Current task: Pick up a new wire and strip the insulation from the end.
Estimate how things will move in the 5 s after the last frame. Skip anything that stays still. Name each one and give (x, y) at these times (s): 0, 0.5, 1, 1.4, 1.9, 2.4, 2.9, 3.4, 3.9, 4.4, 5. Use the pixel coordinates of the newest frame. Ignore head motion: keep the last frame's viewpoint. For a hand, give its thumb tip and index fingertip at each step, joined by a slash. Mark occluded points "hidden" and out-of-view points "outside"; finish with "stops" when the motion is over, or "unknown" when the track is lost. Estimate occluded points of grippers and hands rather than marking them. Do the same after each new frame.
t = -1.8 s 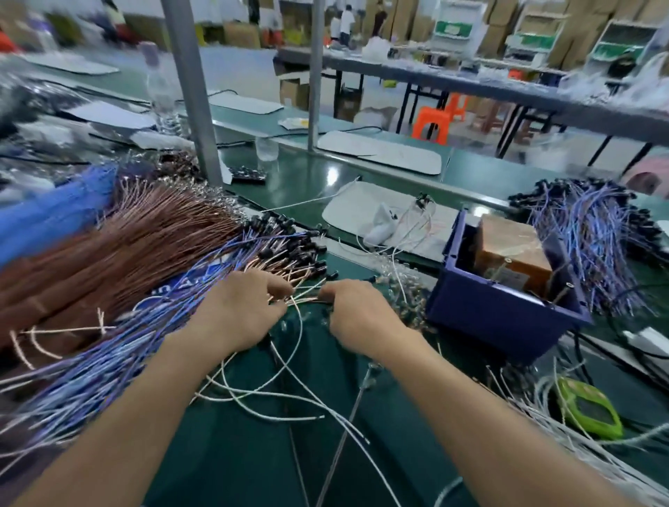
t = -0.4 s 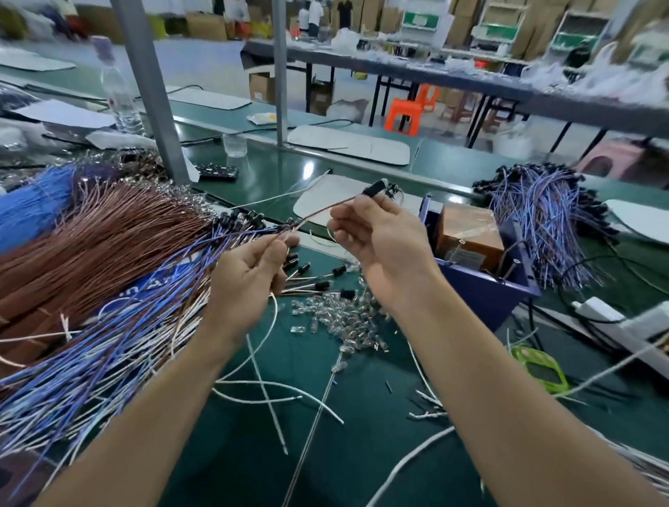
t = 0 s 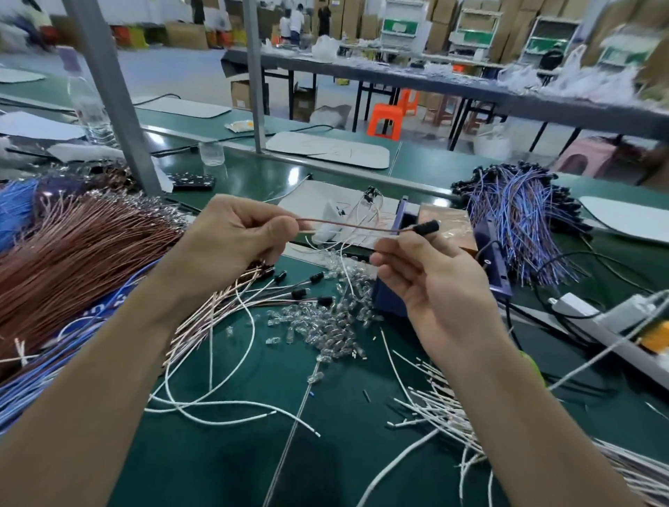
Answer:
white and brown wire pair with black socket: (350, 225) (438, 314) (485, 367) (459, 354) (472, 356) (465, 348) (454, 332) (439, 328) (449, 324) (442, 348) (451, 362)
left hand: (297, 222)/(312, 226) (377, 286)/(386, 288) (470, 360)/(468, 360) (453, 354)/(458, 349) (444, 355)/(446, 351) (466, 358)/(466, 355) (404, 304)/(401, 301) (373, 279)/(387, 279) (413, 331)/(418, 340) (410, 298)/(421, 317) (426, 284)/(432, 268)
right hand: (398, 238)/(394, 236) (515, 354)/(516, 352) (523, 368)/(515, 335) (456, 360)/(451, 348) (502, 345)/(490, 345) (488, 350)/(476, 359) (509, 355)/(496, 361) (499, 355)/(488, 365) (524, 353)/(510, 366) (480, 359)/(469, 364) (504, 271)/(508, 267)

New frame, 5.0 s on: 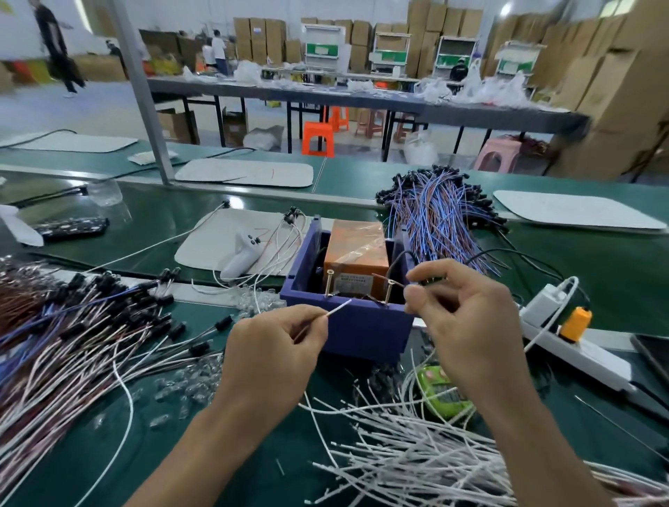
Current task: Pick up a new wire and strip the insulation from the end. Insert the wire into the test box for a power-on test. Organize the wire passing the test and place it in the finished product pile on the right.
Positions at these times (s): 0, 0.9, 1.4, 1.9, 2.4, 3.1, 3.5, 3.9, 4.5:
white and brown wire pair with black socket: (361, 409) (348, 393) (351, 394) (347, 407) (425, 392) (543, 453) (490, 439) hidden hidden
left hand: (325, 318)/(330, 298) (294, 303)/(299, 314) (295, 299)/(301, 311) (301, 303)/(304, 307) (324, 323)/(335, 339) (434, 444)/(444, 428) (424, 457)/(428, 448) (452, 472)/(447, 468) (413, 428)/(420, 417)
right hand: (405, 288)/(406, 285) (402, 300)/(408, 309) (396, 299)/(404, 308) (401, 307)/(409, 319) (486, 428)/(485, 376) outside outside/(545, 496) (489, 488)/(490, 422) (475, 467)/(467, 413)

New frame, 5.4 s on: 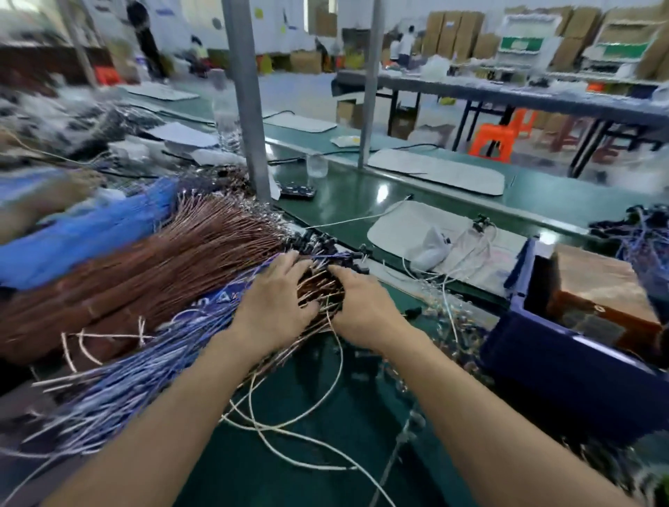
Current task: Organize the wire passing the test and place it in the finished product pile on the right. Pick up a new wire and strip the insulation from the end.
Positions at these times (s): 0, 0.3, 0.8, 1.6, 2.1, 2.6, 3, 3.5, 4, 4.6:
white and brown wire pair with black socket: hidden hidden (358, 279) (536, 356) (595, 453) (589, 448) (594, 474) (592, 429) (603, 416) (617, 481)
left hand: (316, 303)/(309, 262) (315, 296)/(309, 263) (330, 286)/(336, 273) (432, 298)/(445, 295) (572, 452)/(577, 445) (528, 417)/(522, 410) (572, 456)/(565, 454) (517, 389)/(523, 379) (500, 373)/(512, 367) (597, 373)/(582, 428)
right hand: (336, 311)/(330, 266) (353, 289)/(337, 288) (387, 253)/(382, 279) (630, 483)/(627, 462) (622, 478)/(611, 458) (656, 489)/(653, 493) (637, 478)/(628, 466) outside outside outside

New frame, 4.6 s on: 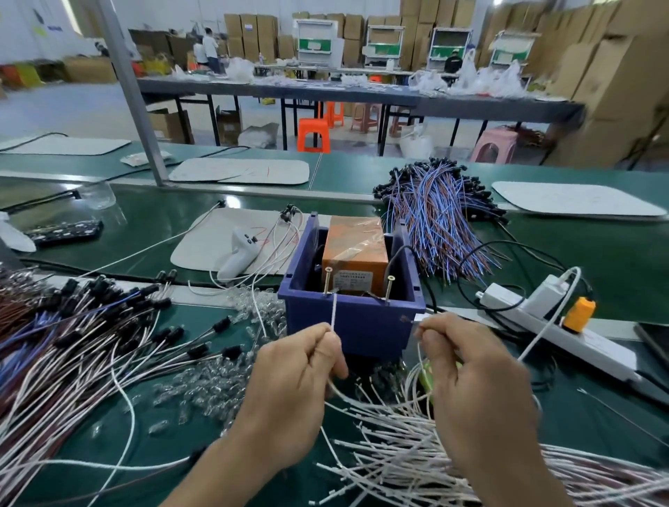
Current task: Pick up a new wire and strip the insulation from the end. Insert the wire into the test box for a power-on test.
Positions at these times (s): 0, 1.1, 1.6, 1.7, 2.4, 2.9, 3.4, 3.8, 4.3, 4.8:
white and brown wire pair with black socket: (366, 405) (360, 391) (366, 390) (369, 393) (346, 414) (351, 435) (280, 373) (430, 378) (452, 362) (470, 373)
left hand: (336, 325)/(339, 374) (299, 310)/(286, 346) (302, 312)/(286, 349) (307, 313)/(291, 350) (285, 306)/(282, 348) (319, 322)/(303, 363) (250, 280)/(281, 300) (329, 327)/(358, 324) (374, 366)/(376, 354) (359, 390)/(374, 386)
right hand: (427, 334)/(416, 333) (410, 290)/(419, 302) (433, 284)/(442, 299) (425, 285)/(433, 300) (399, 288)/(414, 309) (395, 295)/(411, 313) (266, 451)/(278, 412) (388, 317)/(389, 317) (576, 320)/(583, 326) outside

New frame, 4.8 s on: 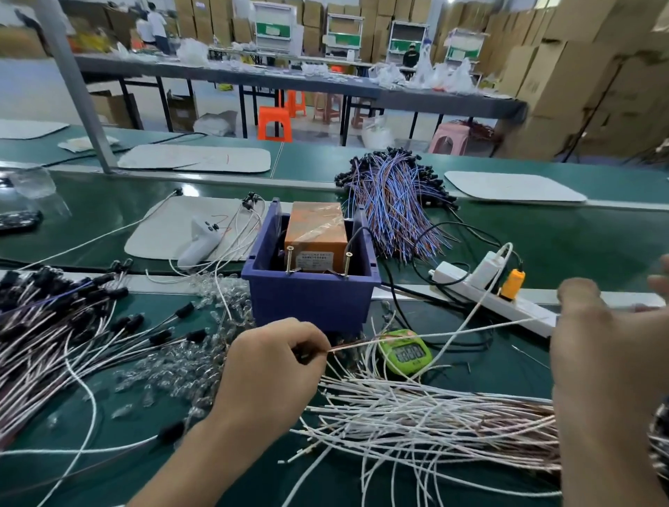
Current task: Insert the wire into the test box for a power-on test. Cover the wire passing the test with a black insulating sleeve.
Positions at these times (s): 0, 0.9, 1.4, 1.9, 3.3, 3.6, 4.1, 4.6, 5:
white and brown wire pair with black socket: (418, 336) (350, 337) (437, 361) (435, 362) (438, 365) (439, 363) (369, 355) (364, 350) (359, 358)
left hand: (322, 360)/(335, 354) (333, 341)/(341, 316) (339, 324)/(318, 380) (336, 329)/(306, 378) (225, 325)/(221, 325) (215, 313)/(221, 320) (330, 361)/(342, 351) (354, 368)/(348, 342) (341, 365)/(345, 346)
right hand: (594, 279)/(662, 261) (333, 346)/(319, 336) (311, 375)/(309, 396) (315, 371)/(306, 388) (322, 407)/(344, 425) (332, 381)/(348, 401) (350, 377)/(341, 356) (346, 370)/(341, 351) (343, 372)/(335, 351)

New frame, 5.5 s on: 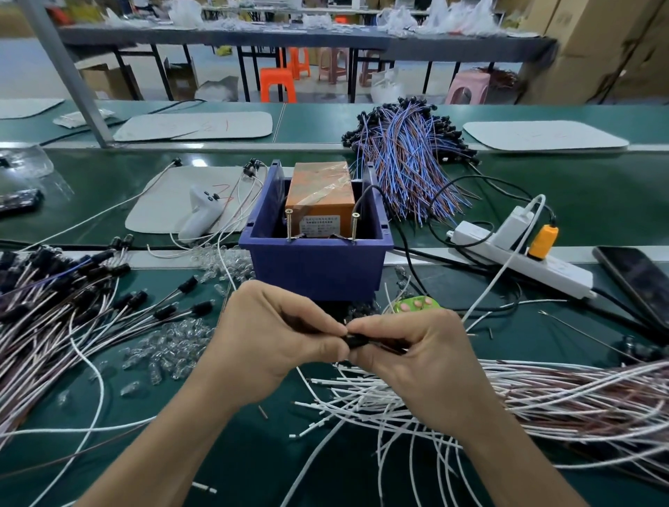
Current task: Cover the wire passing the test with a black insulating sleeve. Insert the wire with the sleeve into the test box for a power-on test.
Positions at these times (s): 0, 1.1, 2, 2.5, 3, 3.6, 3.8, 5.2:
white and brown wire pair with black socket: (368, 341) (448, 327) (355, 291) (311, 355) (327, 417) (322, 402) (320, 389) (334, 353)
left hand: (357, 360)/(344, 328) (356, 314)/(357, 300) (287, 295)/(281, 274) unknown
right hand: (349, 350)/(339, 335) (546, 286)/(541, 276) (409, 311)/(400, 316) (414, 353)/(412, 353) (424, 402)/(420, 400) (419, 320)/(397, 312) (415, 274)/(401, 282) (383, 238)/(401, 262)

